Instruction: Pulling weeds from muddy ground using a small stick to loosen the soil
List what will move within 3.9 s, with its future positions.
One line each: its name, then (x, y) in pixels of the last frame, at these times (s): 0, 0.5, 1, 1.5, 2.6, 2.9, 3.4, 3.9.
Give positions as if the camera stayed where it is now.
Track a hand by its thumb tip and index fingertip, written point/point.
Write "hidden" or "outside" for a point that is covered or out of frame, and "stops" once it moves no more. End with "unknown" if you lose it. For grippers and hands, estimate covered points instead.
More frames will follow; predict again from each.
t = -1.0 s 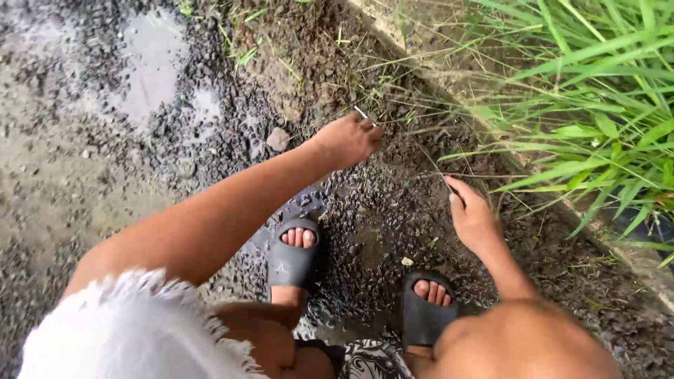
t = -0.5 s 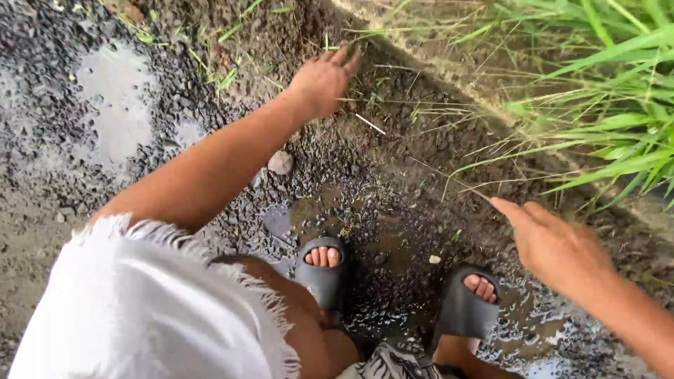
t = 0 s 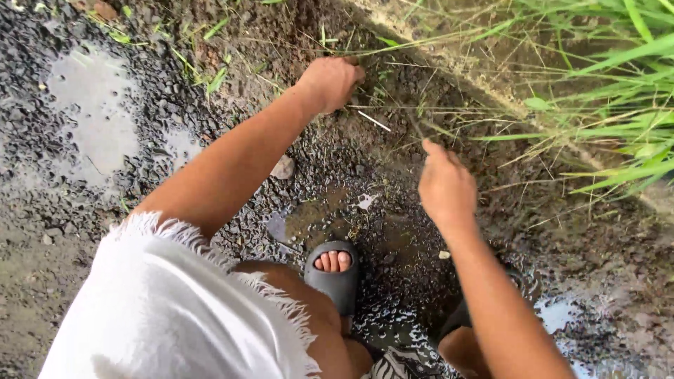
dark-bladed knife: (420, 135) (435, 166) (435, 191) (430, 175) (436, 187) (436, 192) (438, 199) (446, 184)
left hand: (339, 88)/(348, 92) (363, 106)/(370, 104) (389, 110)/(396, 104) (402, 114)/(406, 110) (395, 96)/(396, 95) (395, 105)/(398, 98) (398, 108)/(396, 114) (382, 115)/(380, 116)
right hand: (432, 163)/(424, 144) (437, 196)/(434, 178) (450, 208)/(439, 189) (439, 196)/(430, 176) (449, 206)/(437, 188) (448, 215)/(440, 196) (449, 224)/(441, 204) (435, 215)/(432, 192)

